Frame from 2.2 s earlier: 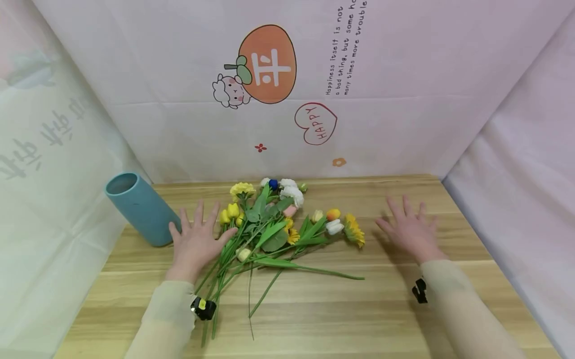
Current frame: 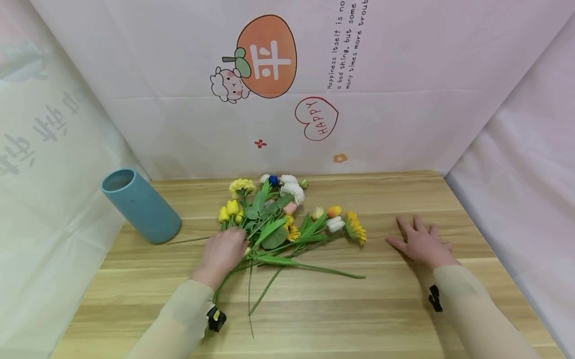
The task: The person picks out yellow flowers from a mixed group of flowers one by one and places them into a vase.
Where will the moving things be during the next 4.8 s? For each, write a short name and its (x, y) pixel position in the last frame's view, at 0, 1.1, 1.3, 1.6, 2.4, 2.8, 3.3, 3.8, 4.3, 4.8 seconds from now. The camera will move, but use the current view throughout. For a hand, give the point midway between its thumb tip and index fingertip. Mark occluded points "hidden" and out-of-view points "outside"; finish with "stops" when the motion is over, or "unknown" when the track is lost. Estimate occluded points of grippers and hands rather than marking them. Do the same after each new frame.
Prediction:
white rose stem with leaves: (267, 206) (239, 176) (224, 176) (206, 181) (197, 199) (201, 209) stops
pale yellow tulip: (293, 263) (293, 263) (293, 263) (293, 263) (295, 261) (297, 255) (298, 251) (298, 248) (299, 242) (285, 247)
pink tulip: (267, 232) (267, 232) (267, 232) (267, 232) (267, 232) (267, 232) (267, 232) (260, 235) (244, 209) (250, 205)
left hand: (250, 244) (228, 219) (217, 219) (201, 221) (187, 238) (210, 236) (245, 249) (254, 265) (245, 246) (252, 244)
right hand: (398, 227) (355, 210) (331, 231) (318, 264) (326, 268) (328, 265) (330, 262) (330, 259) (324, 262) (298, 263)

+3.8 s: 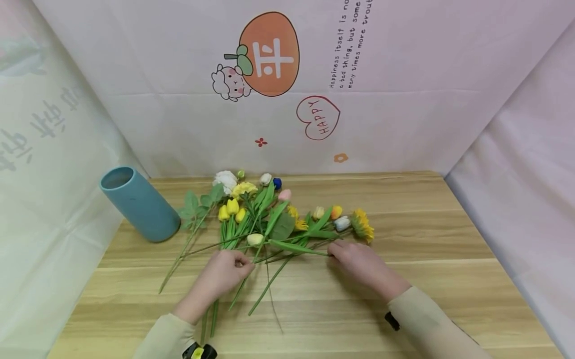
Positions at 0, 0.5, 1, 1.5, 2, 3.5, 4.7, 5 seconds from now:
pale yellow tulip: (304, 249) (304, 243) (290, 249) (285, 263) stops
pink tulip: (265, 237) (249, 211) (255, 206) (269, 221) (255, 214) (180, 231) stops
bluish white tulip: (312, 233) (312, 233) (312, 233) (312, 233) (312, 233) (312, 233) (299, 211) (305, 226)
left hand: (259, 268) (250, 248) (258, 246) (272, 255) (258, 245) (249, 241) (268, 250) (282, 264)
right hand: (335, 260) (329, 262) (304, 265) (311, 261) (332, 255) (325, 261) (331, 251) (335, 249)

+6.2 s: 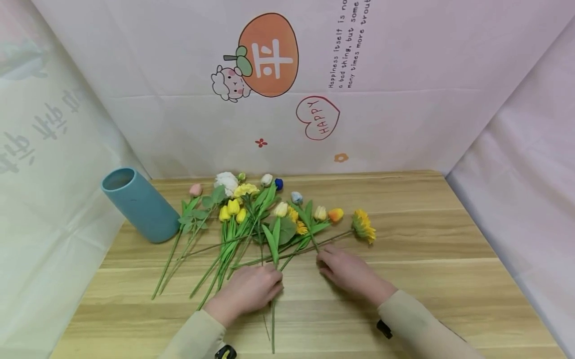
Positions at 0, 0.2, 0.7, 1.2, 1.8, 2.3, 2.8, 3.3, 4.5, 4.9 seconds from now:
pale yellow tulip: (275, 261) (272, 259) (262, 254) (243, 244) (234, 240) (239, 219) (224, 194) (192, 163) (124, 170) (127, 164)
bluish white tulip: (314, 241) (318, 238) (360, 205) (393, 216) (387, 230) (392, 230) stops
left hand: (286, 287) (279, 283) (266, 270) (242, 262) (222, 253) (221, 234) (202, 192) (171, 166) (123, 183) (168, 201)
right hand: (325, 267) (331, 259) (374, 240) (411, 246) (396, 245) (375, 256) stops

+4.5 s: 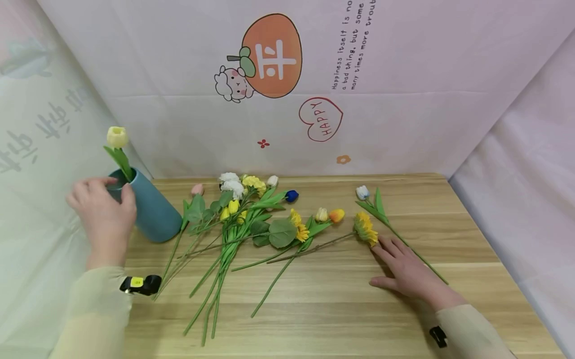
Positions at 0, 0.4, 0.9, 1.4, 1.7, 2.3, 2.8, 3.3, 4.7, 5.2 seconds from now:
sunflower with leaves: (273, 233) (273, 233) (273, 233) (273, 233) (273, 233) (275, 233) (283, 228) (303, 231) (299, 216) (256, 195)
left hand: (125, 183) (170, 201) (250, 232) (269, 243) (258, 238) (259, 235) (264, 227) (282, 227) (275, 212) (229, 182)

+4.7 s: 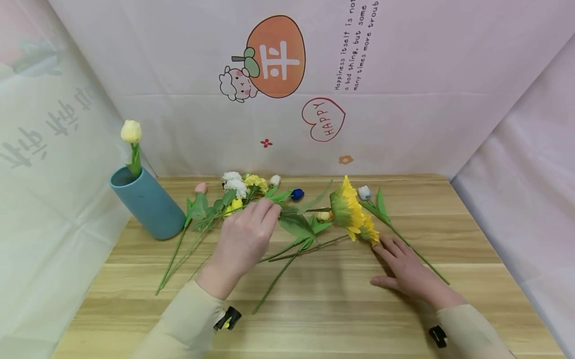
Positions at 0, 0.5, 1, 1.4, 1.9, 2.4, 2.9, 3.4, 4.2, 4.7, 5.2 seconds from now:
sunflower with leaves: (301, 212) (259, 191) (204, 146) (176, 140) (149, 124) (144, 137) (144, 150) stops
orange-yellow tulip: (301, 240) (301, 240) (301, 240) (301, 240) (301, 240) (301, 240) (301, 240) (301, 240) (301, 240) (301, 237) (298, 227)
left hand: (277, 209) (233, 179) (189, 152) (163, 150) (140, 139) (137, 154) (147, 180) (225, 198) (291, 233) (298, 243) (293, 236)

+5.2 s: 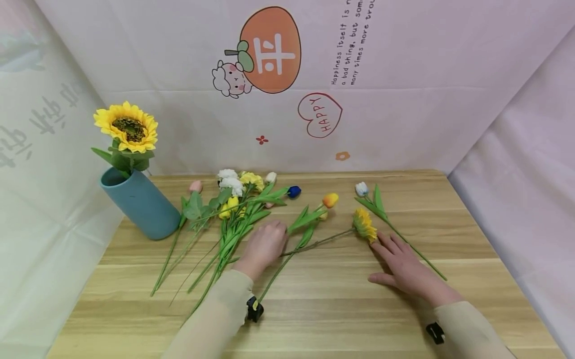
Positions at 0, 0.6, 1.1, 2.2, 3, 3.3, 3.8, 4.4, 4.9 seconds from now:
orange-yellow tulip: (296, 225) (297, 207) (270, 193) (171, 151) (177, 161) (169, 157) (137, 151) (122, 165) (117, 175)
left hand: (290, 234) (293, 212) (264, 193) (166, 153) (174, 163) (168, 158) (138, 157) (124, 169) (171, 200)

